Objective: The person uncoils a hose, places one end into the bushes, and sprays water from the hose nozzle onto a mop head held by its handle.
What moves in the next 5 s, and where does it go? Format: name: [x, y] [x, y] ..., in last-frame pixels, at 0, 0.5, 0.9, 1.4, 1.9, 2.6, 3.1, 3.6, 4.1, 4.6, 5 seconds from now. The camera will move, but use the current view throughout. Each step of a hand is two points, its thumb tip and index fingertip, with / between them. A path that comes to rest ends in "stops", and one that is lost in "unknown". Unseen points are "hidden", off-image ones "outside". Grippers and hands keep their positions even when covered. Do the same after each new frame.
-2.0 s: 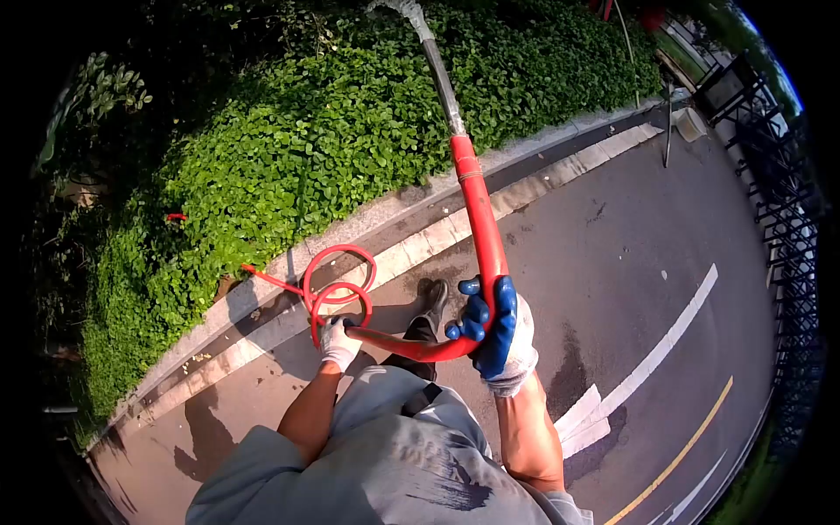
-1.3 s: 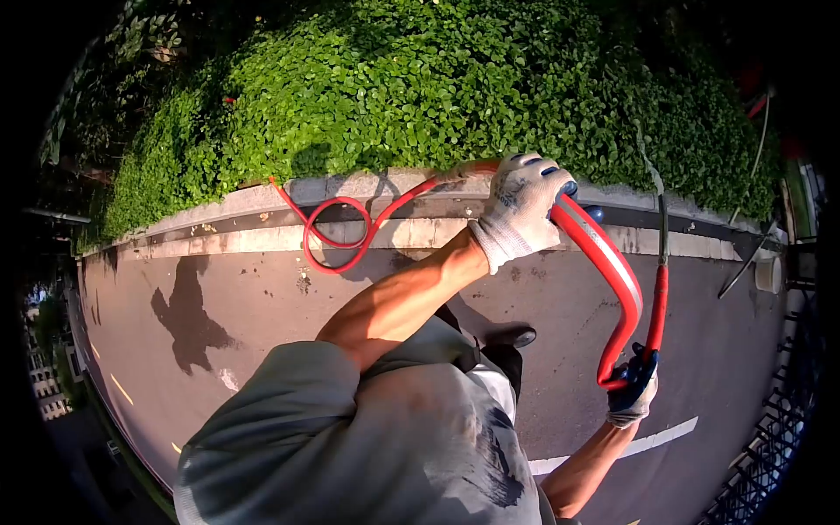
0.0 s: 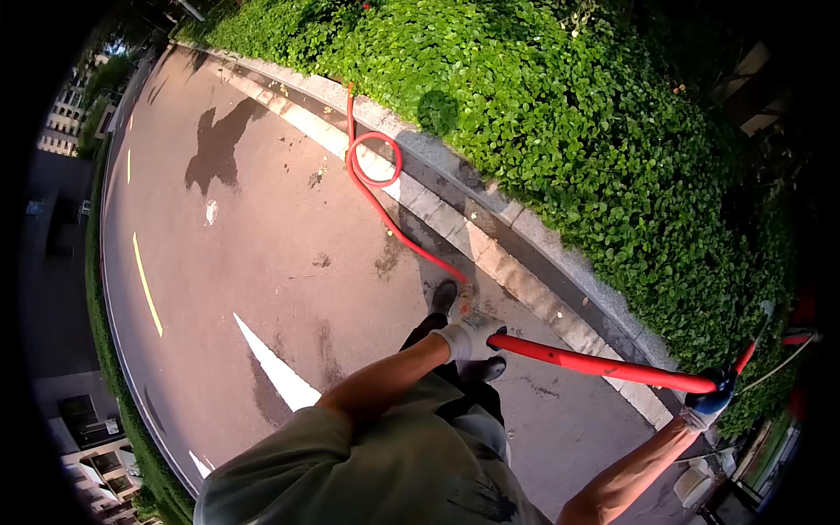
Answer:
red hose with metal nozzle: [663, 379] [615, 246] [552, 176] [706, 325] [736, 411] [746, 478] [757, 471] hidden hidden hidden [782, 445]
left hand: [495, 346]/[498, 333] [391, 254]/[389, 247] [258, 203]/[260, 202] [490, 73]/[485, 55] [747, 296]/[752, 282] [773, 398]/[775, 388] [743, 333]/[744, 322] [765, 427]/[770, 419] [761, 458]/[767, 446] [754, 465]/[758, 457] [753, 471]/[757, 464]
right hand: [735, 372]/[728, 381] [764, 263]/[758, 269] [767, 247]/[760, 251] [757, 335]/[754, 332] [757, 414]/[754, 412] [728, 480]/[725, 477] [759, 481]/[758, 477] unknown

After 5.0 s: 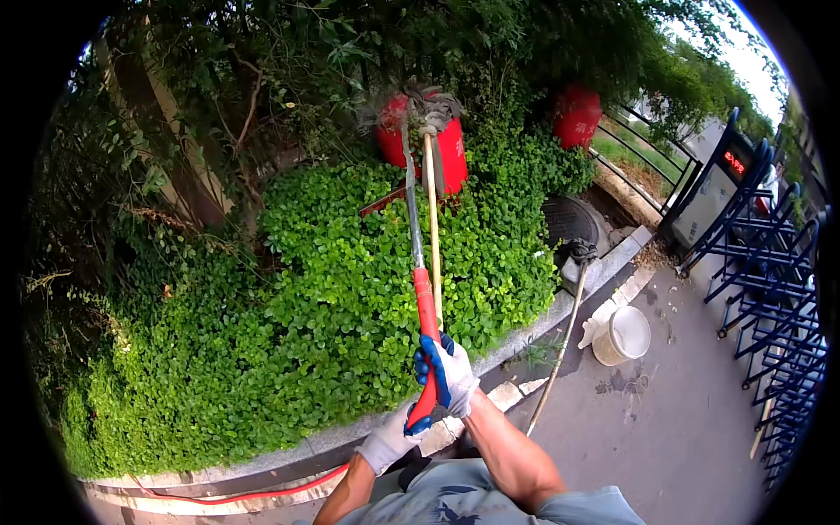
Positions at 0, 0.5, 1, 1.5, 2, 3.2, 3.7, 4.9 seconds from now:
red hose with metal nozzle: [427, 312] [446, 306] [434, 313] [433, 313] [431, 314] [416, 322] [419, 329] [409, 329]
left hand: [428, 429]/[427, 408] [446, 426]/[444, 407] [430, 424]/[426, 407] [426, 425]/[426, 408] [426, 426]/[425, 409] [427, 426]/[421, 407] [418, 426]/[418, 409] [398, 413]/[402, 396]
right hand: [425, 339]/[424, 341] [442, 339]/[442, 340] [428, 349]/[428, 348] [427, 349]/[427, 349] [424, 352]/[424, 349] [412, 358]/[413, 354] [412, 360]/[413, 359] [399, 357]/[402, 354]

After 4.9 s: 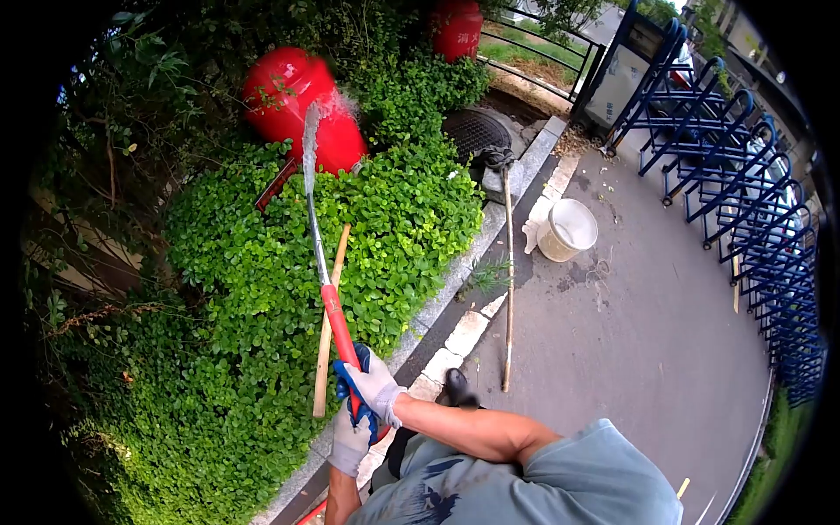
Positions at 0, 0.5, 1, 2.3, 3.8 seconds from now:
red hose with metal nozzle: [339, 325] [408, 297] [318, 344] [258, 354] [285, 341]
gray string mop with wooden handle: [339, 262] [339, 262] [339, 262] [421, 259] [421, 268]
left hand: [368, 415]/[364, 396] [421, 364]/[409, 348] [355, 400]/[344, 386] [289, 396]/[285, 387] [315, 377]/[312, 368]
right hand: [341, 362]/[342, 355] [402, 326]/[402, 328] [376, 324]/[378, 332] [506, 317]/[512, 316] [504, 330]/[506, 332]

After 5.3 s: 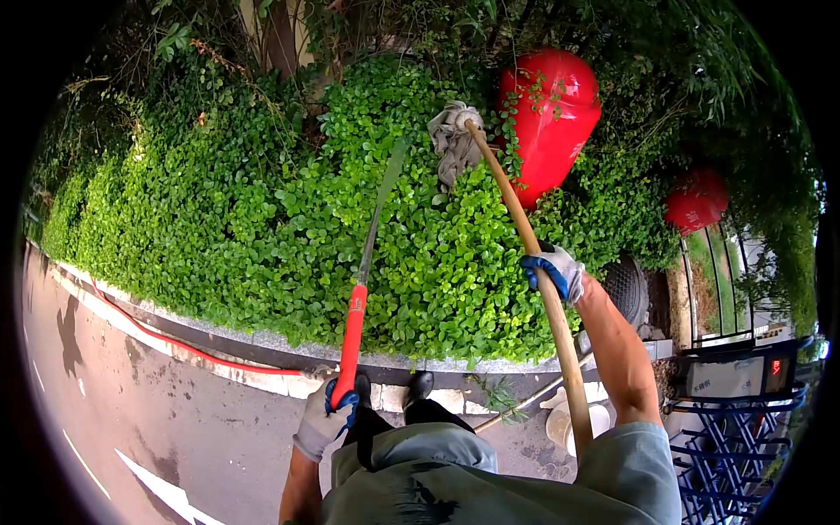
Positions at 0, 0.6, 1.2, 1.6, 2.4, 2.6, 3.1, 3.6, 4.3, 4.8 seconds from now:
red hose with metal nozzle: [352, 337] [352, 340] [356, 341] [354, 346] [359, 407] [364, 418] [353, 408] stops
gray string mop with wooden handle: [529, 239] [532, 264] [518, 293] [515, 295] [521, 365] [516, 361] [507, 363] [494, 339] [497, 345] [501, 353]
left hand: [352, 407]/[348, 390] [347, 410]/[346, 395] [340, 399]/[342, 389] [341, 402]/[342, 388] [352, 460]/[351, 452] [358, 469]/[356, 462] [346, 462]/[347, 452] [347, 460]/[348, 450] [348, 463]/[347, 455] [344, 458]/[345, 446]
right hand: [527, 255]/[530, 258] [537, 312]/[539, 308] [521, 348]/[524, 348] [517, 351]/[521, 356] [513, 440]/[507, 422] [512, 430]/[500, 413] [492, 446]/[493, 435] [477, 430]/[487, 422] [479, 430]/[488, 425] [483, 435]/[486, 431]

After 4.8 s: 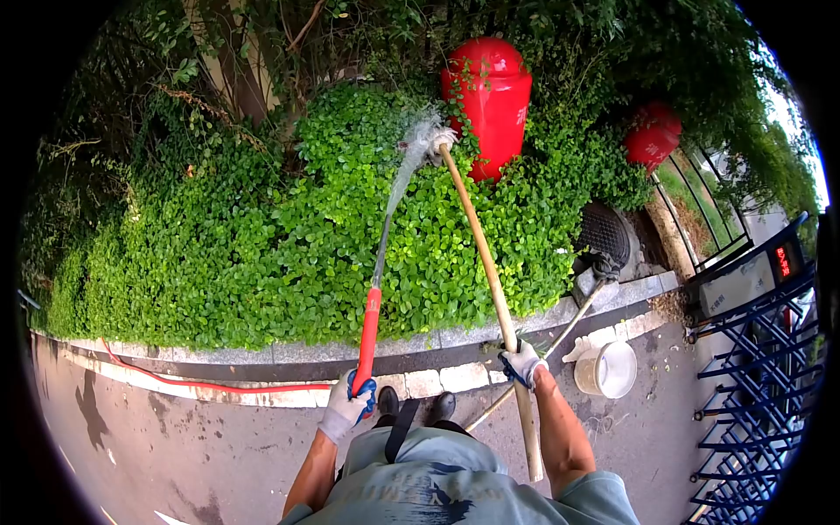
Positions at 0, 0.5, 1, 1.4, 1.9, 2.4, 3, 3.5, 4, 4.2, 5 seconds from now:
red hose with metal nozzle: [369, 333] [372, 338] [349, 330] [333, 319] [337, 317] [321, 313] [337, 309] [357, 314] [367, 317] [369, 324] [396, 354]
gray string mop with wooden handle: [491, 269] [492, 271] [478, 248] [467, 218] [479, 201] [473, 202] [476, 202] [501, 175] [505, 204] [487, 201] [499, 205]
left hand: [369, 393]/[368, 380] [372, 394]/[372, 383] [352, 384]/[348, 372] [339, 374]/[336, 362] [349, 372]/[347, 361] [328, 367]/[330, 352] [349, 365]/[347, 356] [363, 374]/[358, 362] [366, 373]/[364, 362] [368, 378]/[367, 369] [401, 407]/[399, 396]
right hand: [500, 353]/[502, 351] [501, 351]/[505, 348] [498, 346]/[502, 345] [488, 296]/[494, 300] [504, 281]/[510, 279] [506, 342]/[510, 330] [504, 271]/[509, 271] [533, 212]/[546, 207] [536, 253]/[537, 225] [519, 249]/[521, 226] [523, 245]/[521, 229]

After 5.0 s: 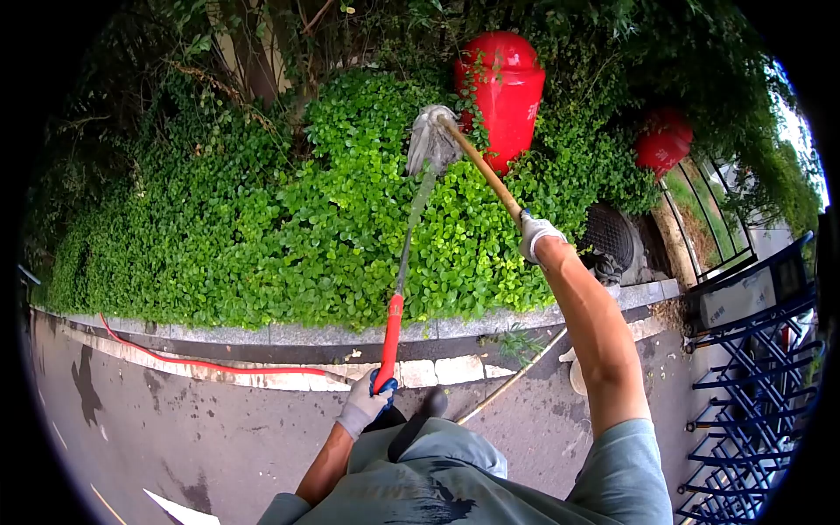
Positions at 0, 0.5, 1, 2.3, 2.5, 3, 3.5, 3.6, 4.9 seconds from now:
red hose with metal nozzle: [391, 337] [399, 325] [399, 315] [394, 327] [395, 326] [392, 321] [377, 322] [375, 322] [354, 309]
gray string mop with wooden handle: [504, 194] [505, 197] [505, 198] [503, 201] [502, 200] [499, 199] [496, 199] [497, 200] [506, 301]
left hand: [393, 392]/[391, 381] [398, 381]/[397, 367] [396, 374]/[394, 362] [394, 379]/[390, 368] [394, 378]/[389, 365] [390, 375]/[386, 360] [378, 376]/[374, 366] [376, 376]/[372, 366] [344, 366]/[350, 349]
right hand: [526, 235]/[525, 219] [527, 236]/[524, 217] [529, 240]/[527, 222] [524, 247]/[524, 224] [523, 246]/[523, 227] [524, 242]/[522, 229] [523, 247]/[521, 229] [522, 248]/[521, 229] [486, 396]/[501, 378]

